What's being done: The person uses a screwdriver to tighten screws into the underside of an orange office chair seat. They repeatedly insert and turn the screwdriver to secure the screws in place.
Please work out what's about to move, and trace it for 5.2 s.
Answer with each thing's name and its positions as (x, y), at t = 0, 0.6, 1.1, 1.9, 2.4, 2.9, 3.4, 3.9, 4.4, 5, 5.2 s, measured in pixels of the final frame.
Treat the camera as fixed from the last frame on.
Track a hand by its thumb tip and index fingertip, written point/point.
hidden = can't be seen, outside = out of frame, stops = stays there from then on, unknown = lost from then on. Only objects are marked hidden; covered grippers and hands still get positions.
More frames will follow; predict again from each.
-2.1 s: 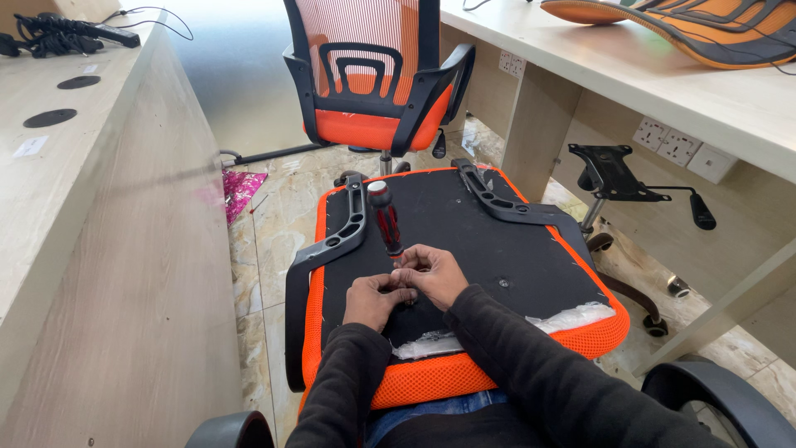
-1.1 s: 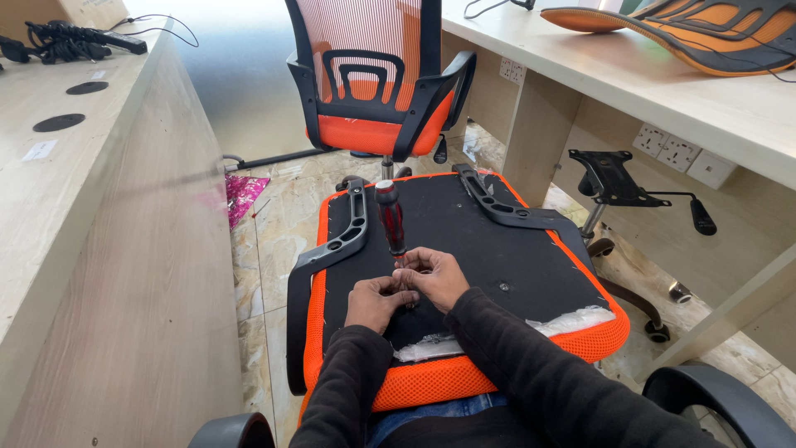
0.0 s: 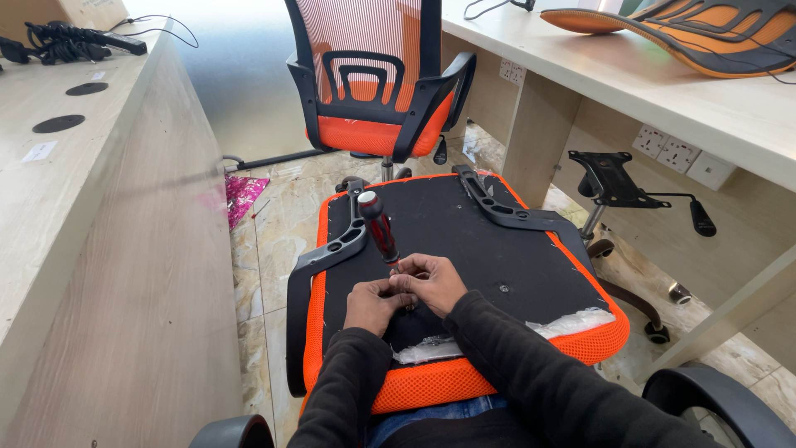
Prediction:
red and black screwdriver: (384, 244) (383, 245) (391, 236) (379, 286) (384, 283) (393, 283) stops
left hand: (412, 299)/(408, 292) (414, 299)/(406, 291) (411, 296)/(407, 289) (421, 308)/(407, 304) (388, 289)/(390, 274) (386, 289)/(391, 275) (387, 288)/(391, 275) (387, 287)/(391, 275) (387, 289)/(390, 275) (389, 287)/(391, 277) (390, 275)/(391, 277)
right hand: (397, 281)/(395, 274) (394, 279)/(396, 271) (397, 276)/(392, 275) (427, 301)/(418, 284) (404, 286)/(401, 282) (414, 311)/(388, 301) (403, 305)/(404, 299) (405, 299)/(398, 295) (410, 305)/(397, 299) (427, 295)/(417, 291) (412, 296)/(405, 292)

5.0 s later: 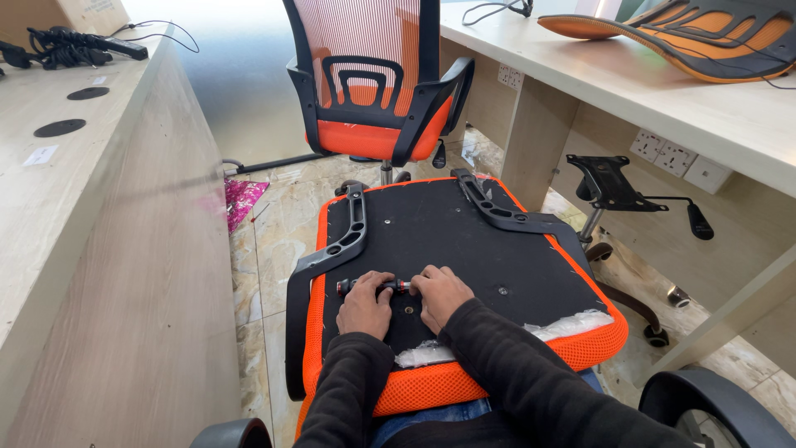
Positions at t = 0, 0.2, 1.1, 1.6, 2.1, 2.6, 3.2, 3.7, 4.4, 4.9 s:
left hand: (389, 290)/(391, 280) (390, 278)/(390, 280) (369, 262)/(380, 267) (373, 269)/(379, 268) (370, 289)/(378, 275) (387, 296)/(387, 275) stops
right hand: (426, 298)/(416, 293) (411, 299)/(404, 295) (385, 329)/(377, 317) (395, 319)/(375, 311) (406, 277)/(403, 277) (409, 301)/(406, 296) (400, 305)/(413, 300) stops

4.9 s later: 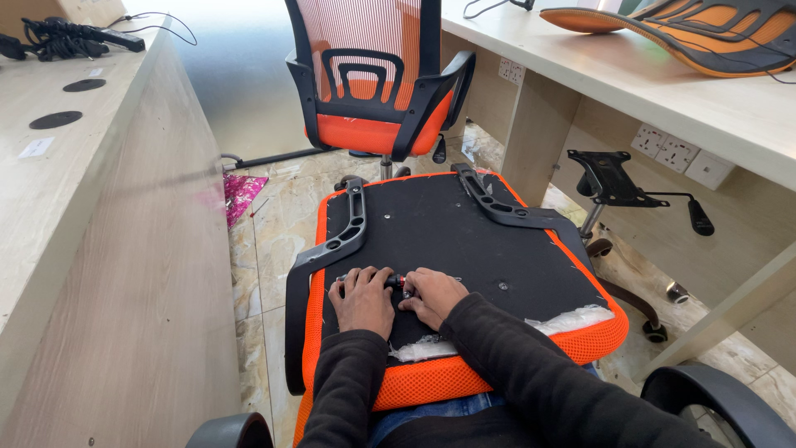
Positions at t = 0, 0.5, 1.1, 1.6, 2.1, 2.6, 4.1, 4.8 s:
red and black screwdriver: (394, 280) (394, 280) (394, 280) (394, 280) (396, 277) (409, 230) (405, 233) (396, 231)
left hand: (389, 290)/(387, 273) (390, 291)/(388, 272) (389, 291)/(388, 272) (389, 291)/(388, 273) (389, 280)/(387, 261) (406, 285)/(403, 285) (413, 298)/(405, 282) (410, 289)/(411, 282)
right hand: (402, 306)/(412, 297) (399, 301)/(410, 292) (399, 306)/(401, 287) (403, 302)/(410, 293) (424, 283)/(421, 279) (428, 258)/(421, 258) (402, 268)/(401, 263) (405, 268)/(395, 264)

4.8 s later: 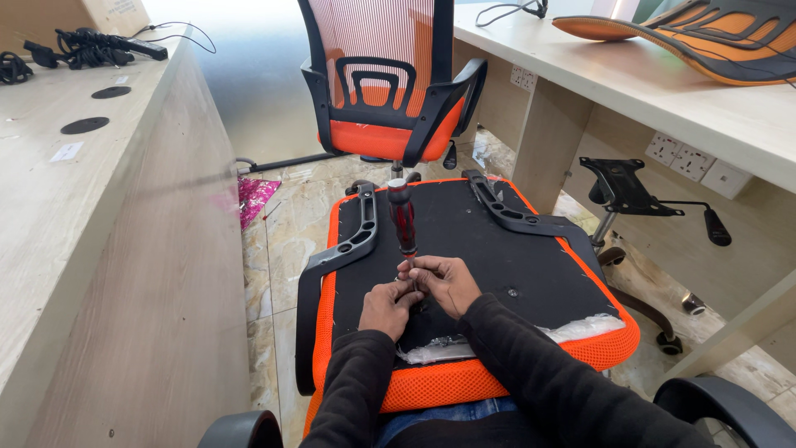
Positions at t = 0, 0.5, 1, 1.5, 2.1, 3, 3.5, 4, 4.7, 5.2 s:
red and black screwdriver: (405, 236) (409, 240) (415, 238) (410, 238) (398, 239) (422, 239) (432, 239) (420, 239) (419, 239) (407, 245)
left hand: (418, 294)/(420, 287) (426, 299)/(423, 289) (418, 296)/(420, 287) (420, 296)/(422, 292) (415, 292)/(423, 287) (417, 296)/(425, 287) (390, 289)/(391, 261) (387, 297)/(393, 279) (426, 299)/(412, 286) (421, 299)/(414, 290)
right hand: (414, 273)/(404, 269) (415, 270)/(409, 265) (413, 269)/(413, 270) (415, 268)/(410, 264) (443, 262)/(446, 227) (423, 272)/(412, 268) (423, 267)/(416, 271) (414, 276)/(415, 275) (415, 273)/(410, 273) (411, 278)/(409, 275)

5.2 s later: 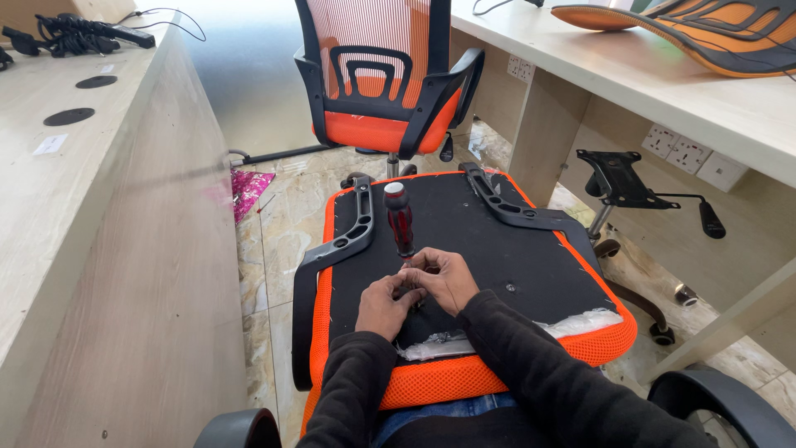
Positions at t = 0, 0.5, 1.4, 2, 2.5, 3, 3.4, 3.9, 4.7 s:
left hand: (417, 294)/(410, 285) (416, 288)/(417, 284) (417, 282)/(415, 284) (418, 287)/(411, 284) (416, 288)/(415, 281) (416, 310)/(408, 289) (403, 300)/(404, 287) (397, 294)/(399, 282) (387, 276)/(385, 271)

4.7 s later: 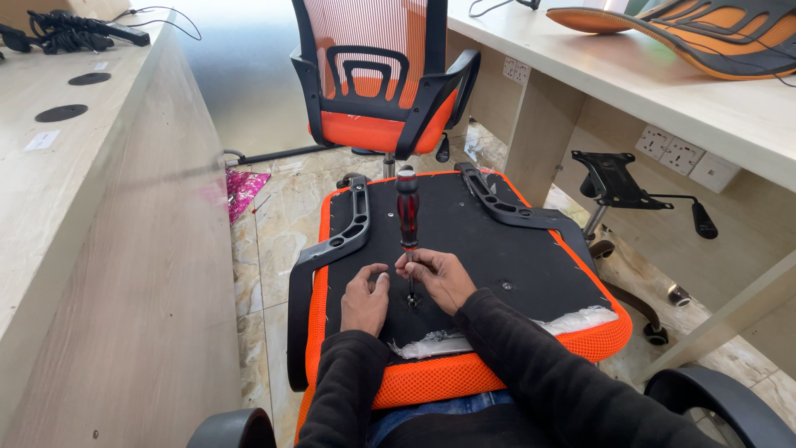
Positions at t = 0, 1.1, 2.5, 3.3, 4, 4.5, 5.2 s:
left hand: (385, 277)/(383, 272) (417, 297)/(413, 288) stops

